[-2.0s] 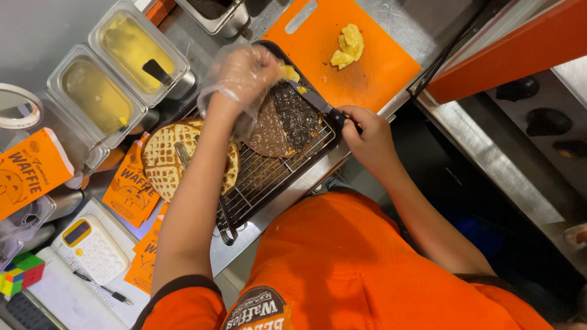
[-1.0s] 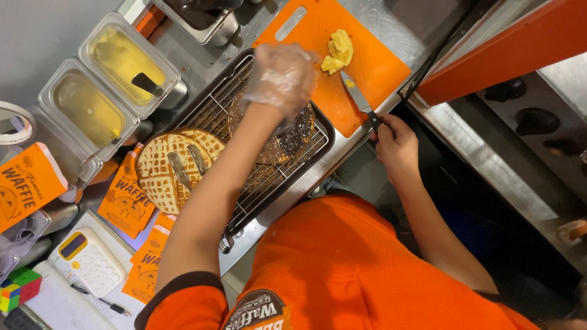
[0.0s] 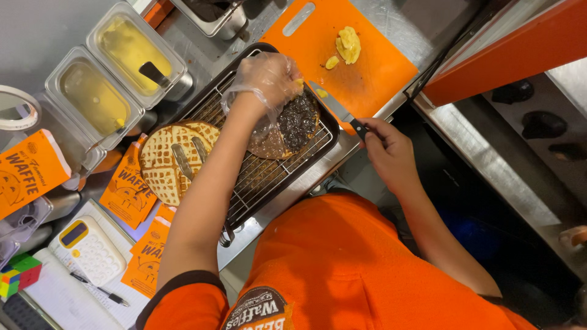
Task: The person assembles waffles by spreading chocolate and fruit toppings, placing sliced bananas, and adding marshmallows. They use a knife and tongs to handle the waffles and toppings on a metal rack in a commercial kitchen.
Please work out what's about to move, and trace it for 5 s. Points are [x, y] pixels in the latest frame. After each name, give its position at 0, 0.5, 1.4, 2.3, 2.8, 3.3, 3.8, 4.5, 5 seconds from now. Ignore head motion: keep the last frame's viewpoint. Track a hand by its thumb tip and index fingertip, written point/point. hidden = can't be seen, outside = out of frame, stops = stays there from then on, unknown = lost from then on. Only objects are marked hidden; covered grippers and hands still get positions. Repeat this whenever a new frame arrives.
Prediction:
black-handled knife: [343, 114] [336, 119] [364, 109] [364, 96] [376, 97] [378, 96] [375, 95] [356, 105] [353, 86]
left hand: [298, 90]/[292, 81] [303, 80]/[298, 75] [269, 71]/[263, 98] [304, 67]/[309, 63] [295, 88]/[295, 85] [316, 53]/[323, 32] [329, 35]/[326, 33] [283, 101]/[280, 102] [309, 46]/[314, 50]
right hand: [368, 135]/[358, 122] [357, 135]/[351, 123] [382, 130]/[374, 119] [387, 118]/[377, 107] [394, 121]/[384, 108] [393, 119]/[386, 106] [392, 119]/[384, 106] [379, 125]/[370, 115] [372, 106]/[362, 98]

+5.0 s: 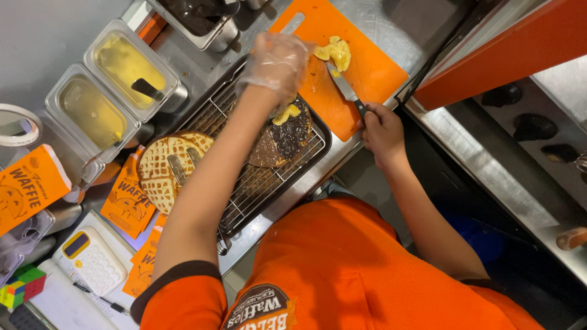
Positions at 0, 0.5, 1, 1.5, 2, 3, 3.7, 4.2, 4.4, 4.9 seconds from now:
black-handled knife: [349, 94] [362, 97] [366, 110] [371, 101] [371, 103] [338, 140] [341, 133] [343, 132] [364, 110] [356, 88]
left hand: [306, 56]/[311, 60] [307, 59]/[304, 63] [282, 124]/[280, 122] [325, 69]/[333, 56] [338, 66]/[342, 61] [302, 111]/[282, 111] [291, 134]/[279, 126] [296, 99]/[274, 112] [283, 68]/[279, 80] [333, 72]/[329, 54]
right hand: [367, 114]/[358, 106] [383, 118]/[374, 109] [385, 131]/[376, 120] [387, 120]/[379, 109] [389, 121]/[381, 110] [364, 151]/[354, 142] [364, 145]/[355, 134] [368, 145]/[358, 135] [382, 131]/[373, 119] [375, 105]/[365, 97]

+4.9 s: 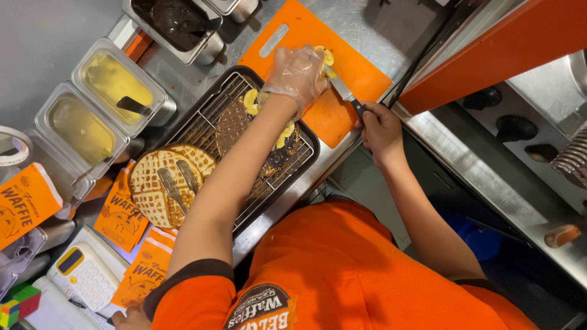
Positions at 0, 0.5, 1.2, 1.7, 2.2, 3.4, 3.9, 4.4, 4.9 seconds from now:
black-handled knife: [347, 95] [358, 105] [325, 151] [323, 147] [321, 153] [360, 106] [345, 82] [334, 78] [327, 107]
small clump of banana slices: [325, 57] [325, 57] [325, 57] [325, 57] [325, 57] [325, 57] [314, 55] [301, 48] [275, 77]
left hand: [323, 80]/[318, 63] [301, 62]/[297, 67] [283, 131]/[272, 130] [279, 134]/[271, 138] [279, 123]/[271, 124] [252, 118]/[254, 119] [248, 115]/[247, 113] [248, 107]/[248, 107] [254, 92]/[246, 88]
right hand: [367, 113]/[356, 105] [381, 127]/[372, 116] [355, 158]/[343, 151] [350, 156]/[341, 147] [347, 161]/[336, 150] [380, 126]/[370, 116] [366, 101]/[354, 94] [355, 94]/[344, 89] [355, 123]/[343, 110]

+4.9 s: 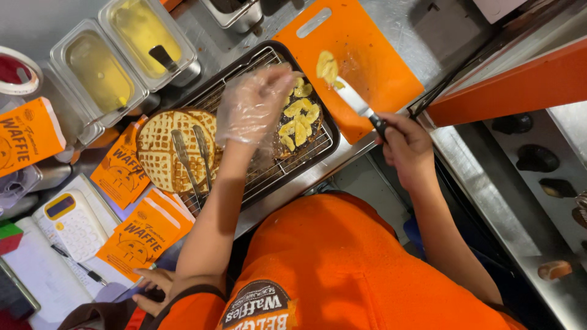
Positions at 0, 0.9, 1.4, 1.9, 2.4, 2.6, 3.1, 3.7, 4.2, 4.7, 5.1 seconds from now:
black-handled knife: [363, 109] [345, 136] [381, 133] [387, 162] [368, 137] [369, 132] [341, 130] [349, 121] [349, 125] [351, 128] [357, 125]
chocolate-spread waffle: [282, 115] [282, 115] [282, 115] [282, 115] [282, 115] [282, 115] [282, 115] [282, 115] [269, 115] [283, 114] [279, 112]
small clump of banana slices: [327, 67] [306, 105] [302, 107] [302, 107] [302, 107] [302, 107] [302, 107] [302, 107] [302, 107] [302, 107] hidden
single banana slice: hidden hidden [347, 120] [347, 120] [341, 105] [337, 96] [304, 104] [308, 113] [308, 113] [308, 113] hidden
left hand: [298, 78]/[290, 72] [291, 102]/[292, 95] [296, 112]/[282, 112] [283, 95]/[275, 114] [279, 87]/[277, 98] [256, 85]/[254, 86] [267, 128]/[294, 101] [231, 102]/[221, 104] [229, 89]/[221, 112] [263, 92]/[268, 79] [330, 111]/[297, 72]
right hand: [389, 131]/[379, 115] [371, 154]/[361, 139] [405, 155]/[398, 142] [410, 181]/[398, 171] [387, 158]/[378, 147] [388, 153]/[378, 140] [367, 144]/[358, 132] [376, 137]/[367, 124] [376, 139]/[367, 128] [377, 139]/[368, 130] [385, 138]/[376, 128]

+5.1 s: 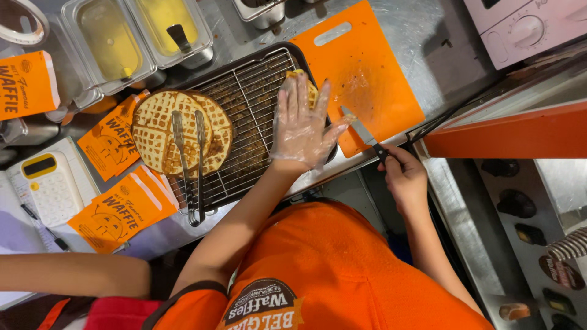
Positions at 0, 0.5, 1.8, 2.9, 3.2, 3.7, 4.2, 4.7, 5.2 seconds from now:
black-handled knife: [368, 138] [375, 135] [330, 91] stops
chocolate-spread waffle: [302, 108] [298, 104] [202, 117] stops
metal tongs: [192, 167] [192, 167] [185, 160] [298, 109] [320, 88] [349, 99] [310, 160] [302, 131] [315, 179]
round plain waffle: [172, 132] [172, 132] [172, 132] [187, 114] [196, 116] [292, 112] [271, 179] [279, 143] [299, 167]
left hand: [346, 120]/[323, 78] [323, 119]/[316, 70] [94, 203]/[92, 200] [148, 106]/[133, 94] [156, 135]/[148, 119] [237, 178]/[206, 141] [68, 251]/[68, 222] [148, 168]/[158, 143] [273, 185]/[273, 168]
right hand: [389, 158]/[382, 147] [396, 156]/[389, 143] [177, 204]/[164, 185] [307, 143]/[306, 117] [332, 116]/[320, 83] [342, 120]/[337, 106] [316, 171]/[315, 161] [324, 158]/[328, 154] [318, 187]/[311, 169]

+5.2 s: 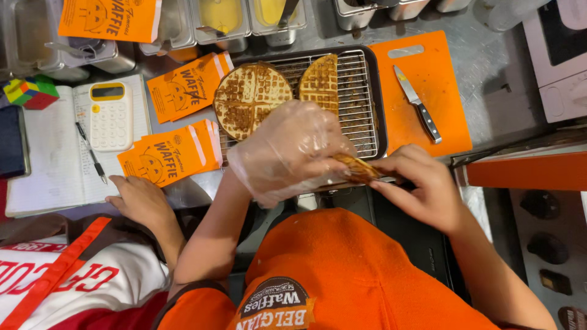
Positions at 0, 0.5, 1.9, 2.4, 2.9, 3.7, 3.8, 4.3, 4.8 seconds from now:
metal tongs: [362, 181] [403, 113] [372, 138] [367, 173] [419, 112] [403, 117] stops
round plain waffle: [349, 166] [393, 99] [342, 127] [338, 157] [397, 94] [383, 100] stops
left hand: [351, 169]/[352, 154] [184, 109]/[194, 108] [306, 122]/[312, 111] [332, 153]/[337, 138] [141, 59]/[142, 61] [137, 59]/[136, 44] [138, 61]/[138, 45] [139, 53]/[142, 46] [106, 53]/[111, 55]
right hand: [379, 186]/[377, 168] [412, 143]/[425, 146] [389, 163]/[396, 165] [381, 175]/[384, 163] [431, 142]/[446, 146] [417, 147]/[429, 146] [416, 146]/[429, 146] [415, 147]/[427, 147] [419, 150]/[431, 148]

